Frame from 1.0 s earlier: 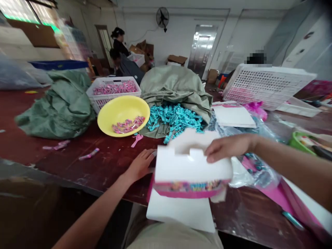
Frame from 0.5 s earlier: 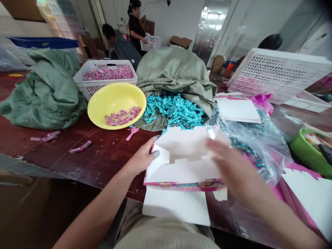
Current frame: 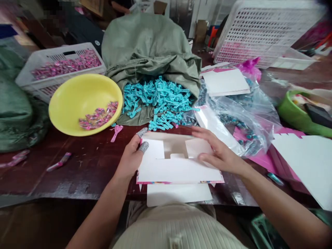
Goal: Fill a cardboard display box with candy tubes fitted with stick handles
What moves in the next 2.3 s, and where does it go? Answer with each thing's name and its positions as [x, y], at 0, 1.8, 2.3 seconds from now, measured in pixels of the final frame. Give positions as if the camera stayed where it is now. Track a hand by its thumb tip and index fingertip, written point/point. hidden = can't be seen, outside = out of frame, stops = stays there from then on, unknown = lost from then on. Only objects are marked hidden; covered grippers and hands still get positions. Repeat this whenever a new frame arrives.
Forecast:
cardboard display box with white lid: [179, 166] [190, 120] [186, 125]
left hand: [151, 143]/[150, 130] [194, 173]/[193, 168] [169, 164]/[170, 163]

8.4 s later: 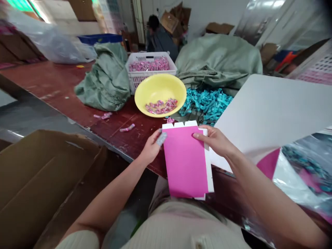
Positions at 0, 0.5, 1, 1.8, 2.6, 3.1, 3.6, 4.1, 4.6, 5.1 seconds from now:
pink cardboard insert: [187, 160] [191, 162] [186, 162] [186, 165] [187, 167] [190, 165] [169, 145] [184, 166] [178, 160] [180, 164]
left hand: [170, 135]/[170, 130] [180, 135]/[181, 132] [173, 132]/[177, 129] [185, 134]/[188, 143] [190, 147]/[191, 148] [185, 143]/[185, 141] [149, 134]/[144, 127] [173, 138]/[174, 133] [173, 138]/[171, 136] [180, 132]/[184, 142]
right hand: [193, 132]/[191, 128] [202, 139]/[198, 135] [196, 134]/[188, 131] [190, 139]/[188, 136] [187, 140]/[186, 143] [187, 143]/[186, 145] [208, 145]/[206, 137] [196, 138]/[198, 138] [189, 127]/[191, 129] unknown

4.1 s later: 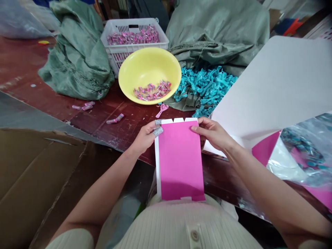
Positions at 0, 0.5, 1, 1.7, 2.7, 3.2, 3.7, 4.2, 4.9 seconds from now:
pink cardboard insert: [180, 160] [174, 154] [176, 159] [184, 163] [190, 163] [179, 125] [278, 134] [268, 144] [255, 155]
left hand: [166, 130]/[167, 123] [165, 130]/[163, 128] [174, 122]/[179, 133] [185, 138]/[185, 138] [196, 143]/[197, 144] [193, 155]/[170, 124] [295, 134]/[257, 88] [260, 127]/[249, 111] [247, 156]/[256, 136]
right hand: [193, 128]/[195, 127] [184, 115]/[187, 117] unknown

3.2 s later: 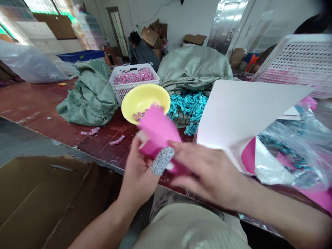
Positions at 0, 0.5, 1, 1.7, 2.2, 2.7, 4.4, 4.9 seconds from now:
pink cardboard insert: [162, 138] [232, 140] [242, 150] [237, 161] [234, 156] [223, 154] hidden [210, 147]
pink candy tube: [117, 140] [117, 140] [117, 140] [117, 140] [117, 140] [117, 140] [117, 140] [113, 146]
small bunch of pink candy tubes: [91, 131] [91, 131] [91, 131] [91, 131] [91, 131] [91, 131] [91, 131] [102, 136]
left hand: [168, 154]/[155, 138] [224, 137]/[203, 113] [227, 136]/[219, 125] [229, 162]/[229, 144] [227, 154]/[222, 136] [222, 149]/[208, 141] [109, 132]/[99, 129] [100, 134]/[102, 135]
right hand: [179, 182]/[168, 152] [273, 149]/[291, 129] [264, 161]/[264, 160] [260, 168]/[255, 163] [260, 151]/[266, 141] [234, 146]/[234, 138] unknown

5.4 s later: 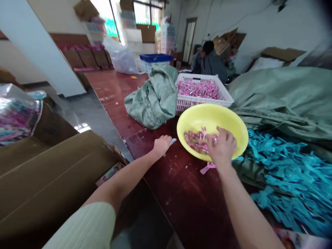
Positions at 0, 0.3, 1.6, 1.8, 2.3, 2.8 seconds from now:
short pink candy tube: hidden hidden [239, 187] [239, 187] [243, 185] [235, 142]
left hand: [172, 140]/[169, 143] [166, 141]/[167, 140] [200, 153]/[192, 142] [183, 165]/[177, 154] [175, 170]/[174, 163] [175, 167]/[176, 160]
right hand: [207, 139]/[214, 131] [171, 160]/[168, 150] [214, 184]/[213, 170] [221, 194]/[224, 182] [242, 193]/[230, 183] [231, 147]/[221, 152]

